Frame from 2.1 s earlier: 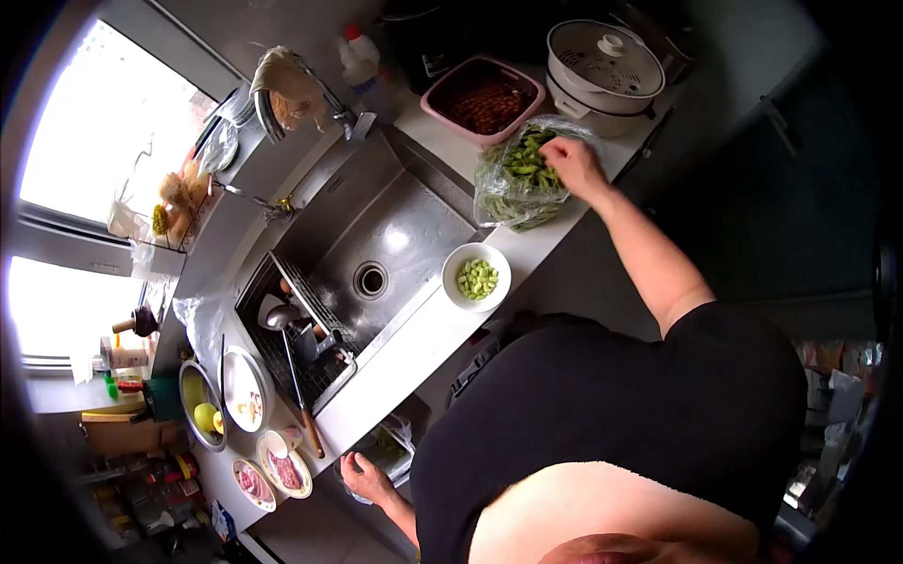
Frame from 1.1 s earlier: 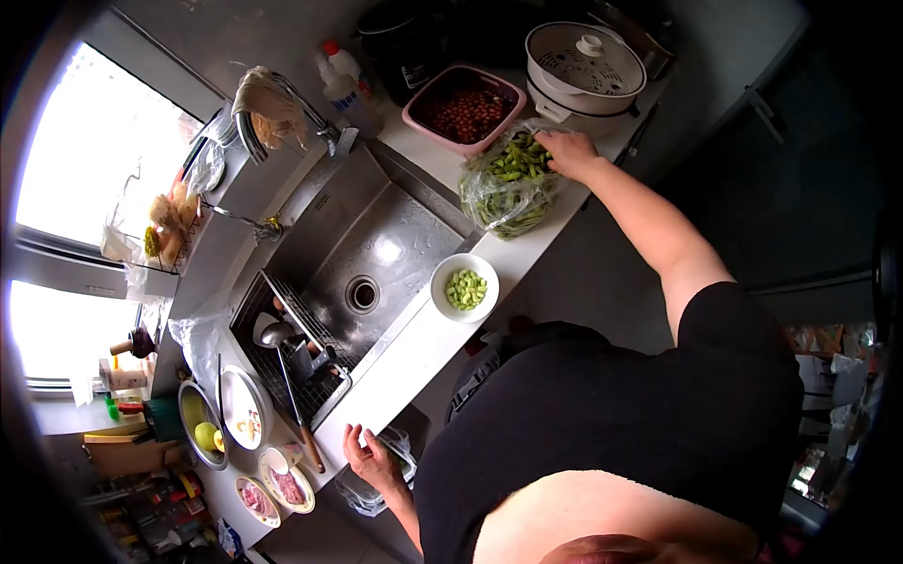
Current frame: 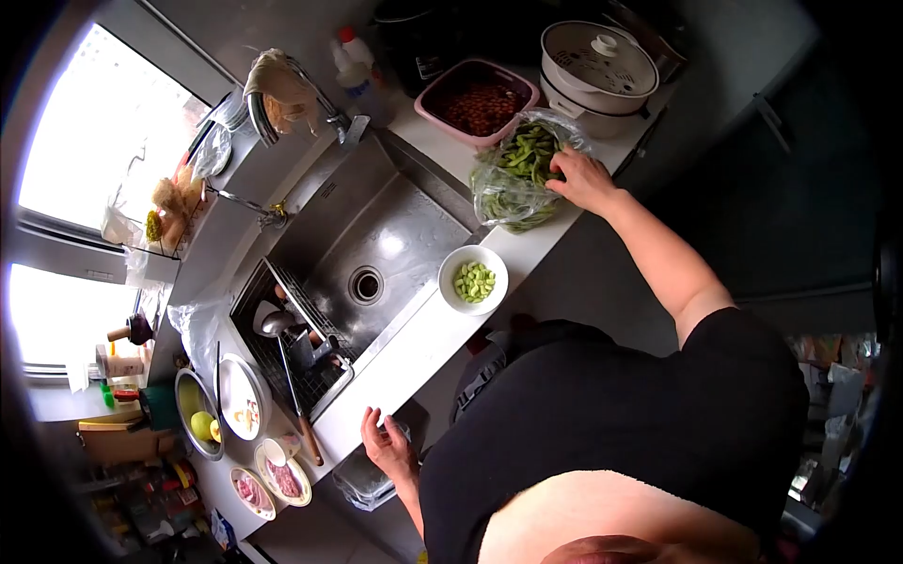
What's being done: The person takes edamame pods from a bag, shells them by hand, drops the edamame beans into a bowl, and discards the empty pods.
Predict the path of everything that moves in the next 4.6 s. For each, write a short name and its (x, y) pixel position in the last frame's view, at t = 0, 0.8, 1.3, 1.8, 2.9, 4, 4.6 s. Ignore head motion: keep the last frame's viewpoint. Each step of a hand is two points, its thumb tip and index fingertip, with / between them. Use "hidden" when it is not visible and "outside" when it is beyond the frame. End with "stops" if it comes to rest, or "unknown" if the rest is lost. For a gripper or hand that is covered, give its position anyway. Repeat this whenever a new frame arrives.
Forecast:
green edamame pod: hidden (513, 182) (364, 316) (366, 320) (379, 335) (396, 348) (389, 342)
left hand: (385, 419)/(377, 411) (419, 336)/(417, 325) (378, 320)/(368, 309) (383, 328)/(371, 319) (385, 343)/(387, 333) (392, 351)/(404, 355) (393, 353)/(394, 349)
right hand: (552, 183)/(558, 165) (516, 195)/(528, 196) (391, 318)/(388, 305) (379, 325)/(384, 321) (386, 336)/(380, 323) (393, 345)/(399, 342) (389, 291)/(401, 315)

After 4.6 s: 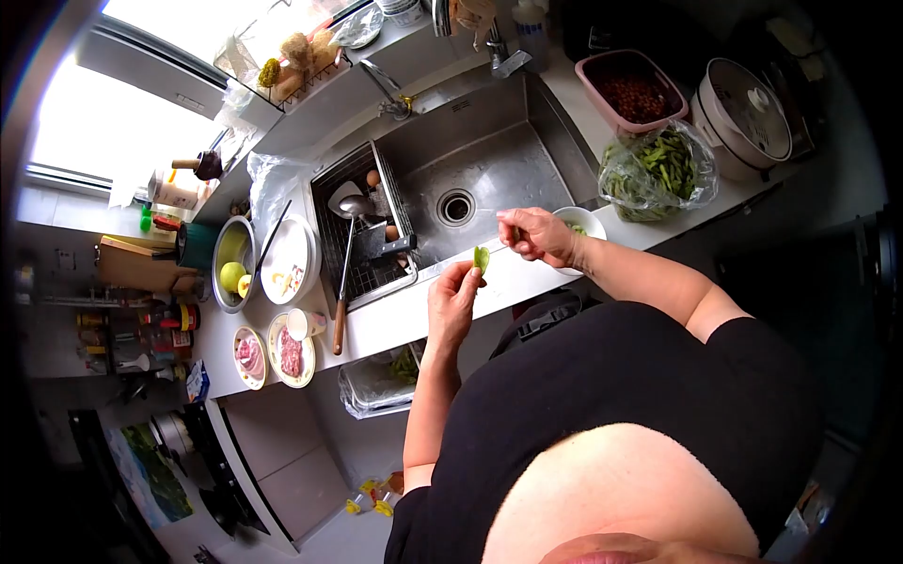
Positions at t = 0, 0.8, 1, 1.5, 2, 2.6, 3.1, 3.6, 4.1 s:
green edamame pod: (481, 259) (480, 299) (485, 296) (479, 292) (478, 289) (479, 280) (369, 372) hidden hidden
green edamame pod: hidden hidden hidden hidden hidden hidden hidden (659, 160) (606, 156)
left hand: (481, 271)/(482, 268) (474, 280)/(480, 282) (484, 294)/(484, 280) (481, 294)/(475, 290) (471, 294)/(470, 291) (468, 286)/(469, 283) (366, 382)/(366, 380) (383, 343)/(386, 340) (484, 258)/(475, 242)
right hand: (506, 212)/(507, 238) (481, 297)/(489, 293) (487, 285)/(498, 279) (481, 302)/(499, 292) (480, 297)/(496, 285) (485, 275)/(491, 284) (580, 201)/(567, 221) (661, 164)/(667, 166) (610, 170)/(615, 170)

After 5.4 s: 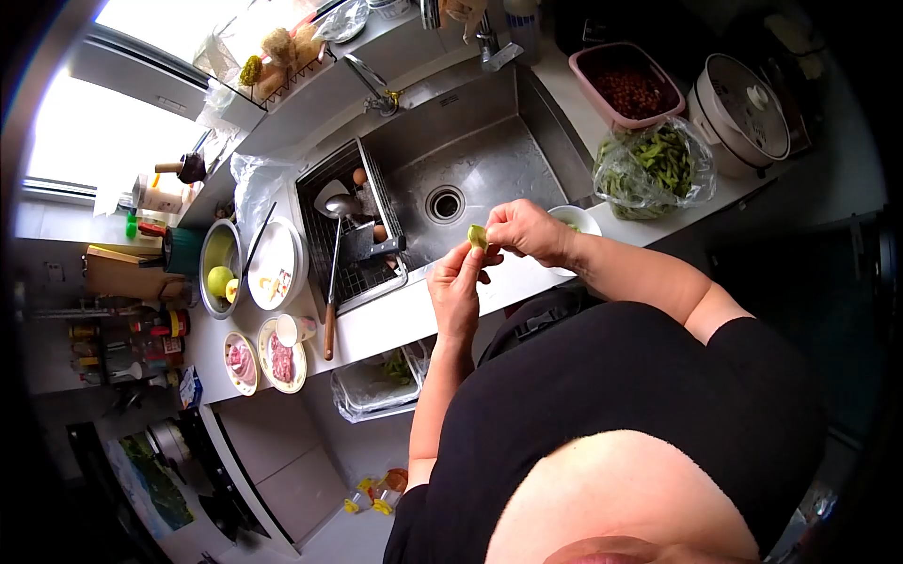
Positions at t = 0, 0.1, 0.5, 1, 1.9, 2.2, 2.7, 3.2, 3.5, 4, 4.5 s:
green edamame pod: (477, 237) (478, 241) (482, 245) (484, 260) (359, 383) hidden hidden hidden hidden hidden hidden
green edamame pod: hidden hidden hidden hidden hidden hidden hidden (609, 199) (518, 226) (464, 259) (469, 264)
left hand: (478, 247)/(486, 238) (479, 252)/(487, 241) (481, 256)/(488, 253) (480, 258)/(488, 269) (362, 383)/(363, 388) (368, 375)/(365, 379) (426, 303)/(423, 297) (548, 260)/(553, 231) (508, 241)/(508, 223) (477, 269)/(469, 266) (473, 271)/(480, 268)
right hand: (484, 234)/(493, 237) (485, 236)/(498, 245) (486, 251)/(488, 236) (493, 266)/(492, 253) (621, 186)/(625, 189) (681, 162)/(684, 161) (695, 170)/(701, 165) (616, 207)/(623, 198) (519, 241)/(524, 231) (474, 263)/(473, 260) (474, 266)/(479, 267)

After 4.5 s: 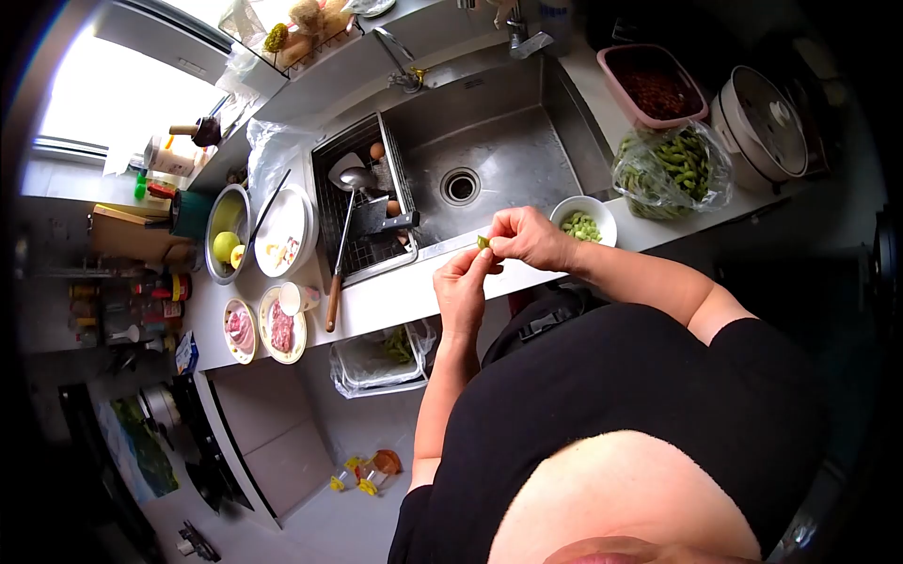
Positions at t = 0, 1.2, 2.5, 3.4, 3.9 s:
green edamame pod: (484, 243) (451, 286) hidden hidden hidden
left hand: (488, 250)/(495, 247) (453, 295)/(452, 298) (374, 383)/(368, 377) (535, 213)/(535, 200) (579, 216)/(582, 202)
right hand: (489, 245)/(494, 246) (576, 221)/(577, 214) (384, 347)/(385, 342) (696, 175)/(701, 174) (597, 206)/(597, 196)

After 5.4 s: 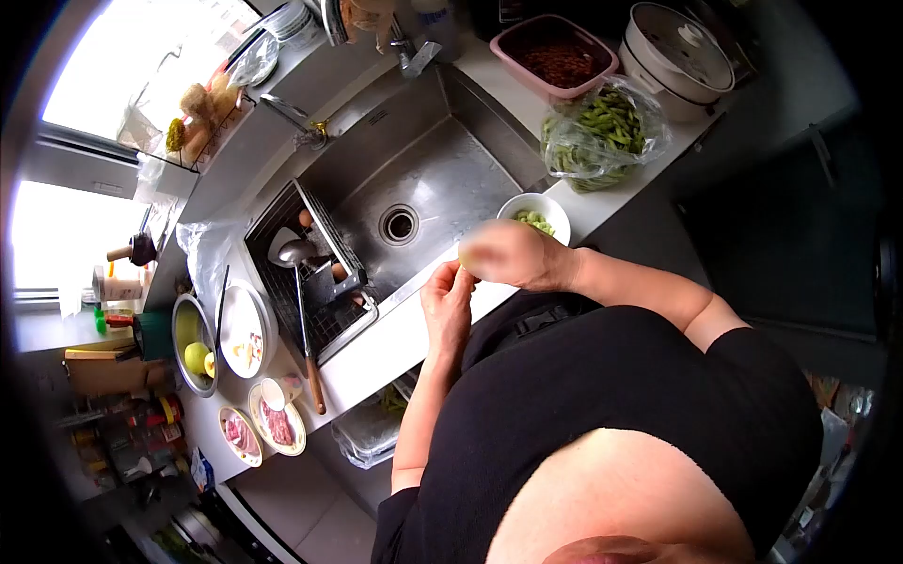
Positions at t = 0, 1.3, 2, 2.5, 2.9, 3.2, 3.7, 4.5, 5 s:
green edamame pod: hidden hidden (477, 225) (451, 240) (456, 245) (455, 249) (454, 259) (462, 272) (466, 268)
left hand: (466, 260)/(476, 265) (383, 322)/(377, 325) (477, 239)/(472, 228) (459, 254)/(454, 242) (464, 256)/(459, 244) (452, 261)/(465, 251) (456, 268)/(464, 261) (457, 281)/(464, 283) (459, 285)/(470, 291)
right hand: (480, 260)/(476, 252) (627, 132)/(638, 138) (484, 228)/(479, 224) (462, 245)/(465, 246) (464, 252)/(472, 250) (461, 249)/(468, 253) (466, 256)/(471, 248) (470, 237)/(469, 244) (465, 304)/(474, 281)

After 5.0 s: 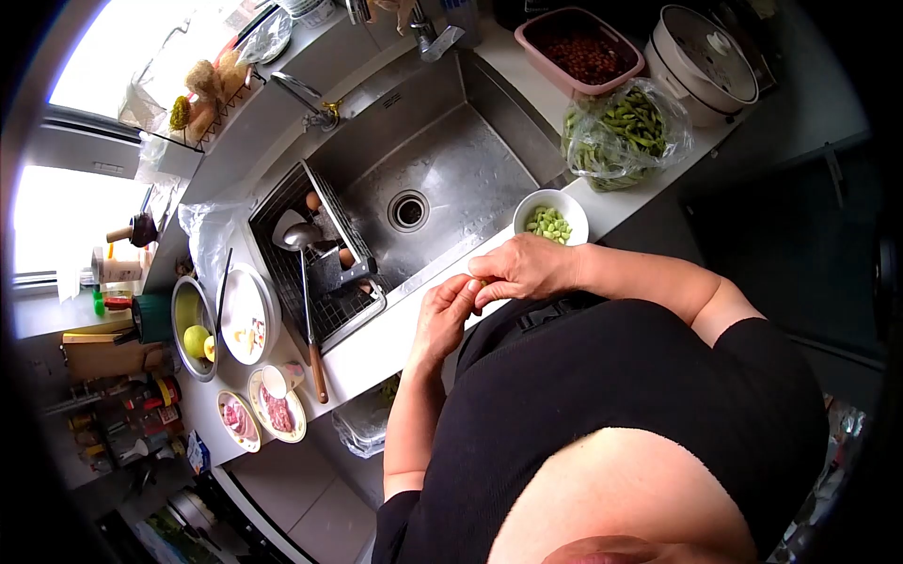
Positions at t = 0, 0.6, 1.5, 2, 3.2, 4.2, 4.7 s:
green edamame pod: (484, 265) (489, 260) (499, 282) (492, 278) (494, 270) (372, 418) hidden
left hand: (477, 282)/(487, 289) (482, 276)/(492, 272) (488, 284)/(499, 282) (490, 281)/(494, 282) (490, 276)/(488, 274) (361, 417)/(353, 427) (413, 287)/(424, 296)
right hand: (483, 303)/(493, 280) (545, 226)/(538, 224) (503, 270)/(507, 266) (506, 282)/(503, 273) (500, 277)/(496, 268) (636, 131)/(647, 130) (644, 120)/(647, 118)

